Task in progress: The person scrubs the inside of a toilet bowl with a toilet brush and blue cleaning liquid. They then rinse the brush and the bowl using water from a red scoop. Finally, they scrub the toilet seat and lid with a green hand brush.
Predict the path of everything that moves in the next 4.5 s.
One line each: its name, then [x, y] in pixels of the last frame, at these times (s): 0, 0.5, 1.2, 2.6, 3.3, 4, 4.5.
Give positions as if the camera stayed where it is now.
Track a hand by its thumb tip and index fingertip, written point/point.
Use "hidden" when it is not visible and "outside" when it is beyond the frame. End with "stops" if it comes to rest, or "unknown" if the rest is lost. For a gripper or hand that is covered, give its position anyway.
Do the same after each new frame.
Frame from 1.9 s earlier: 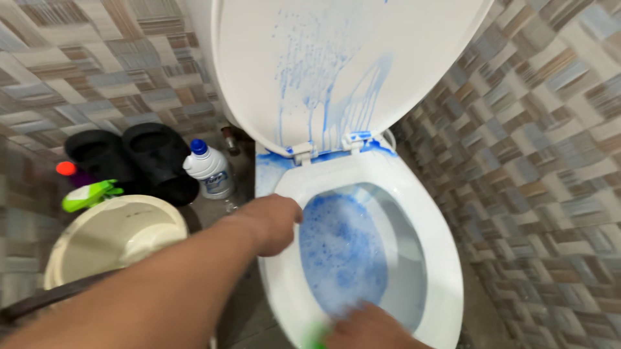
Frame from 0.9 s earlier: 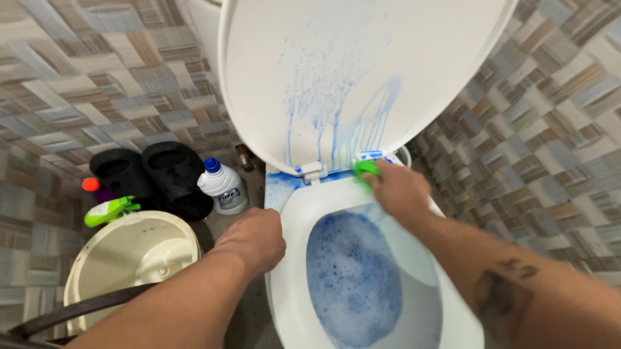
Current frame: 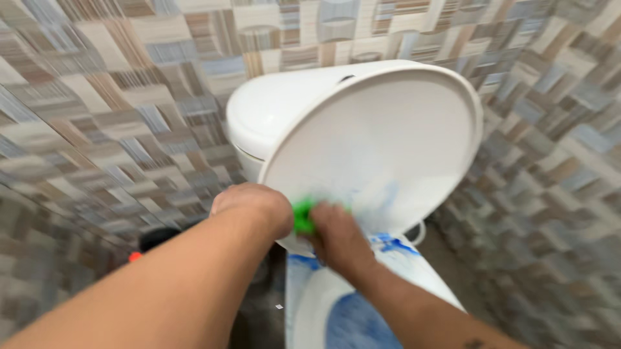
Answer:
green hand scrub brush: [316, 215] [295, 181] [367, 75] [416, 143] [432, 155] [320, 212] [369, 233]
white toilet lid: [374, 153] [367, 114] [420, 120] [373, 154] [381, 157] [380, 150] [379, 145]
left hand: [269, 223]/[262, 219] [259, 180]/[257, 179] [381, 15]/[349, 56] [426, 49]/[396, 72] [432, 57]/[403, 75] unknown
right hand: [308, 242]/[311, 231] [287, 196]/[291, 184] [372, 102]/[373, 92] [431, 139]/[425, 135] [444, 147]/[447, 148] [337, 204]/[340, 212] [386, 205]/[387, 216]

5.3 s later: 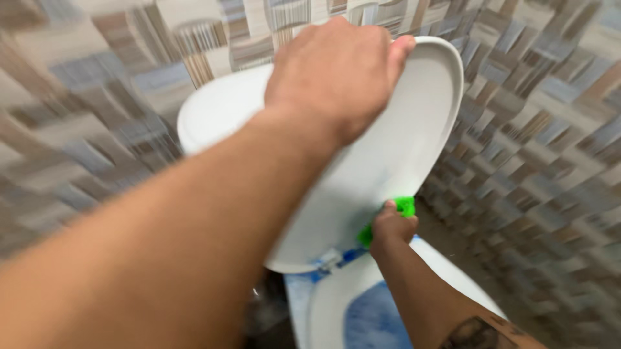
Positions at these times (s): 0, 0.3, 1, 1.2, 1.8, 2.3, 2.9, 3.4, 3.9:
green hand scrub brush: [388, 220] [381, 232] [341, 253] [361, 244] [381, 215] [342, 232] [344, 244] [354, 237] [317, 252]
white toilet lid: [361, 157] [367, 152] [367, 147] [372, 149] [383, 137] [380, 150] [373, 135] [382, 132] [367, 146]
left hand: [406, 36]/[367, 71] [405, 33]/[367, 68] [401, 34]/[368, 69] [400, 38]/[368, 72] [401, 46]/[371, 78] [439, 15]/[379, 51] [430, 6]/[382, 27] [439, 5]/[390, 22] [420, 15]/[364, 57]
right hand: [381, 208]/[387, 218] [374, 218]/[376, 230] [353, 225]/[356, 235] [366, 218]/[368, 227] [357, 214]/[359, 221] [360, 210]/[358, 215] [359, 219]/[363, 225] [359, 221]/[357, 230] [337, 228]/[333, 234]

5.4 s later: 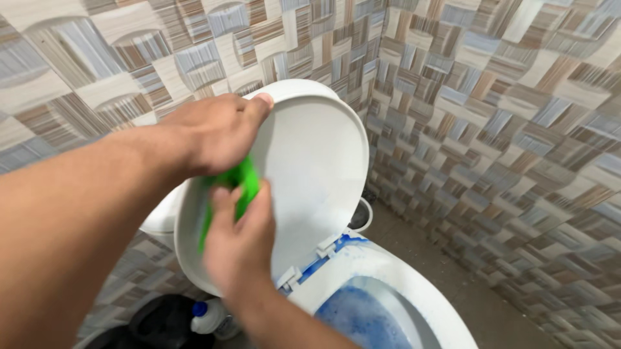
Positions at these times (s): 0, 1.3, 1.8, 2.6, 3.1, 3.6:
green hand scrub brush: [231, 196] [291, 135] [347, 192] [310, 198] [275, 277] [313, 279]
white toilet lid: [277, 194] [272, 202] [277, 204] [272, 206] [263, 198] [268, 193]
left hand: [268, 96]/[247, 129] [266, 103]/[257, 145] [275, 105]/[259, 151] [266, 110]/[251, 165] [253, 104]/[232, 156] [261, 99]/[238, 148]
right hand: [263, 152]/[277, 141] [311, 130]/[315, 137] [357, 169]/[351, 172] [307, 181]/[308, 189] [280, 243]/[287, 247] [296, 276]/[306, 268]

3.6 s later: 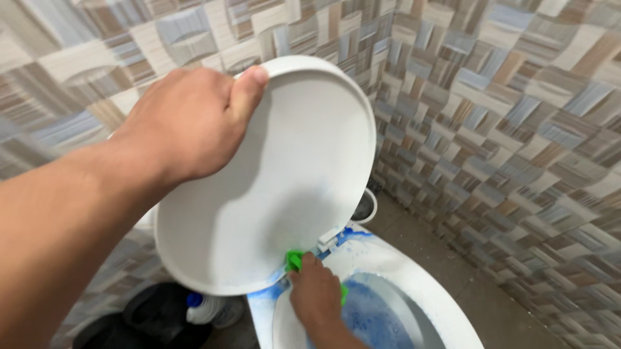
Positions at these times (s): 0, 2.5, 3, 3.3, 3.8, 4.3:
green hand scrub brush: [310, 272] [285, 247] [339, 229] [319, 231] [307, 233] [277, 256]
white toilet lid: [266, 181] hidden [280, 153] [254, 149] [258, 144] [258, 144]
right hand: [292, 268]/[304, 260] [280, 261]/[271, 259] [324, 249]/[320, 243] [309, 256]/[304, 246] [301, 252]/[297, 245] [281, 270]/[273, 268]

